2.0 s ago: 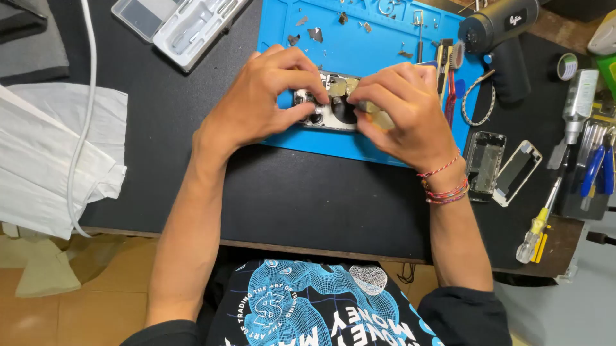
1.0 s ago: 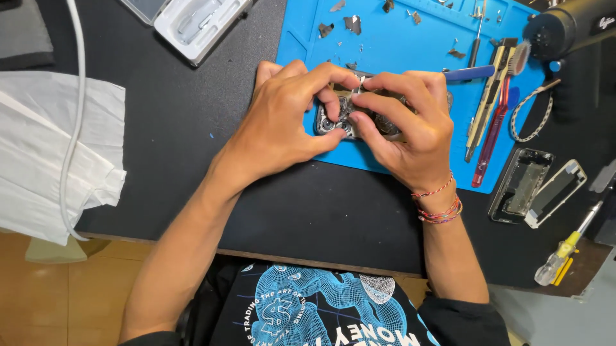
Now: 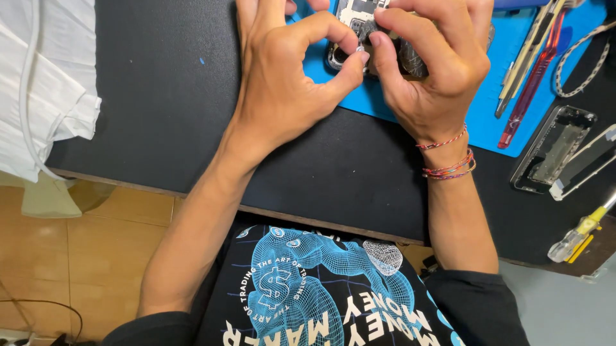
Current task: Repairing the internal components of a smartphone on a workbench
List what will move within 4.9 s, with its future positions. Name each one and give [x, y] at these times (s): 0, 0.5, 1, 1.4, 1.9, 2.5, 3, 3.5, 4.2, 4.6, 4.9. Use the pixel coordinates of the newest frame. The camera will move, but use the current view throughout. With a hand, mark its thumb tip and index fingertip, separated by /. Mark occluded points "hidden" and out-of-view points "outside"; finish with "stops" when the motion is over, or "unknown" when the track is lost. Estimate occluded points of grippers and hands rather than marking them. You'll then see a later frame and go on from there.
black wireless charging coil with flex cable: [408, 58] [408, 56] [404, 42] [405, 42] [405, 40] [405, 47] [401, 53] [405, 49] [402, 50] [419, 43] [417, 46]
left hand: [365, 52]/[352, 52] [355, 51]/[349, 50] [346, 49]/[341, 53] [348, 47]/[340, 51] [348, 49]/[340, 53] [353, 49]/[346, 52] [358, 48]/[351, 52] [360, 48]/[360, 51] stops
right hand: [381, 22]/[378, 18] [381, 26]/[373, 12] [363, 17]/[365, 28] [361, 16]/[365, 32] [362, 16]/[360, 28] [362, 18]/[366, 36] [365, 13]/[368, 35] [370, 12]/[373, 31] [366, 19]/[374, 33] [369, 26]/[379, 30] [365, 29]/[377, 33]

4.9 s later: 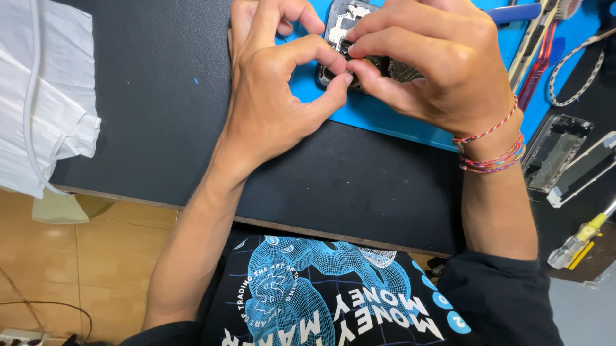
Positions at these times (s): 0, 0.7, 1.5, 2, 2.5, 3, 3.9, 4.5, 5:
black wireless charging coil with flex cable: [398, 69] [382, 76] [393, 62] [396, 41] [393, 72] [399, 57] [400, 53] [404, 64] [407, 65]
left hand: [347, 69]/[343, 73] [343, 66]/[342, 73] [344, 68]/[340, 72] [344, 70]/[340, 73] [342, 59]/[343, 66] [343, 63]/[341, 70] [348, 56]/[340, 66] stops
right hand: [347, 54]/[359, 57] [361, 34]/[365, 63] [361, 31]/[366, 37] [356, 41]/[350, 55] [360, 37]/[365, 58] [363, 42]/[357, 38] [363, 41]/[362, 48] [387, 27]/[384, 24] [390, 34]/[387, 34]

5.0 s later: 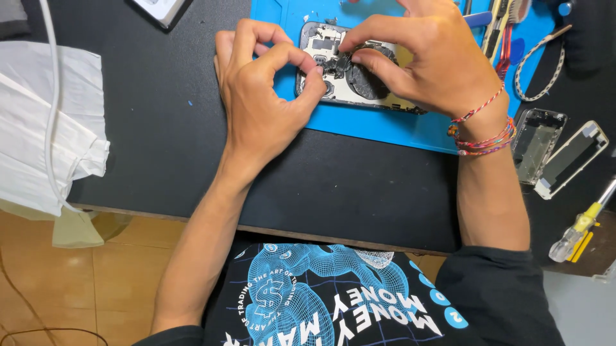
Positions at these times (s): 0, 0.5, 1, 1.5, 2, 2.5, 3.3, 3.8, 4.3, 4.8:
black wireless charging coil with flex cable: [366, 73] [369, 68] [382, 60] [393, 52] [393, 28] [386, 14] [387, 16] [391, 14] [391, 15] [383, 15]
left hand: [315, 69]/[311, 75] [313, 60]/[315, 72] [314, 62]/[327, 53] [336, 38]/[341, 37] [341, 11]/outside [334, 13]/[341, 4] [353, 20]/[336, 7] [352, 13]/outside [365, 17]/[349, 0] [360, 20]/outside
right hand: [349, 48]/[346, 48] [335, 75]/[363, 62] [356, 59]/[365, 59] [363, 51]/[369, 36] [375, 35]/[378, 19] [397, 9]/[424, 1] unknown

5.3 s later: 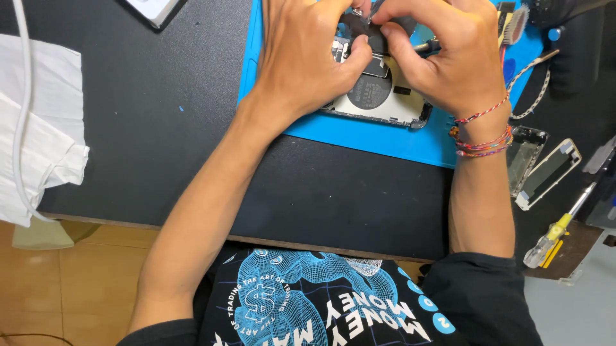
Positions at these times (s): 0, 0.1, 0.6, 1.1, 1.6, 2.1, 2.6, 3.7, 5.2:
black wireless charging coil with flex cable: [383, 33] [384, 25] [387, 20] [379, 27] [377, 32] [376, 33] [386, 23] [367, 33] outside
left hand: [360, 39]/[358, 18] [360, 40]/[356, 20] [359, 36]/[353, 18] [361, 38]/[354, 20] [361, 39]/[357, 17] [361, 36]/[355, 21] [359, 36]/[355, 19] [358, 37]/[358, 19] [341, 47]/[348, 20]
right hand: [392, 19]/[380, 20] [390, 17]/[388, 13] [383, 12]/[376, 11] [385, 1]/[383, 10] outside/[385, 3] outside/[386, 6] [376, 13]/[381, 20] [383, 9]/[379, 17] [372, 35]/[374, 37]

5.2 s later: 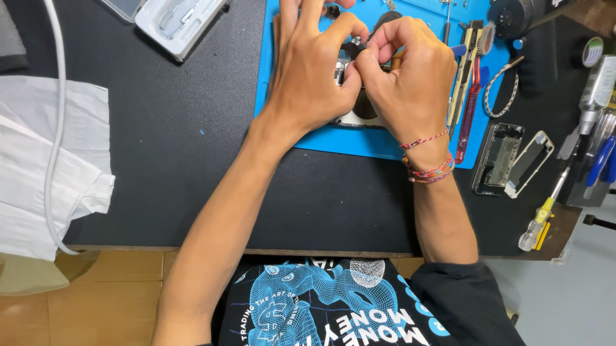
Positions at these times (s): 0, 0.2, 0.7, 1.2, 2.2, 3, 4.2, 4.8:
black wireless charging coil with flex cable: [383, 27] [382, 25] [384, 42] [387, 33] [386, 30] [381, 40] [395, 40] [394, 36]
left hand: [350, 68]/[357, 45] [348, 67]/[358, 46] [347, 68]/[358, 47] [353, 65]/[360, 44] [350, 72]/[362, 43] [348, 75]/[364, 44] [350, 73]/[368, 43] [371, 55]/[366, 46]
right hand: [375, 55]/[377, 57] [377, 55]/[381, 58] [434, 26]/[426, 20] [377, 47]/[381, 52] [378, 53]/[380, 55] [394, 49]/[392, 52] [388, 45]/[386, 50] [388, 47]/[389, 55]

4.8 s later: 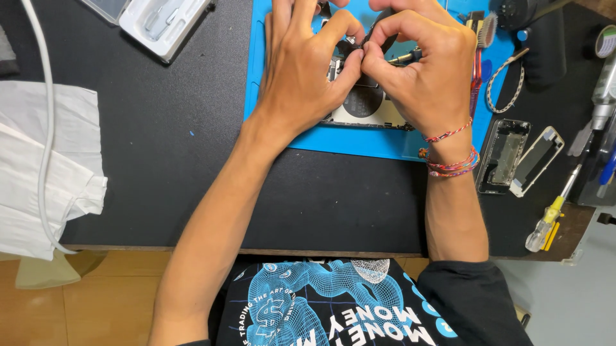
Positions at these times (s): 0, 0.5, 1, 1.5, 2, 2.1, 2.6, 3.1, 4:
left hand: [359, 51]/[352, 42] [352, 48]/[346, 41] [351, 48]/[348, 41] [352, 46]/[349, 39] [348, 47]/[345, 41] [347, 46]/[345, 41] [356, 45]/[349, 43] [351, 41]/[346, 42] [351, 39]/[345, 43]
right hand: [376, 42]/[376, 51] [386, 37]/[387, 41] [365, 39]/[369, 47] [370, 41]/[375, 51] [388, 35]/[389, 43] [396, 28]/[396, 37] [372, 39]/[375, 46] [407, 17]/[407, 24] [419, 15]/[432, 20]

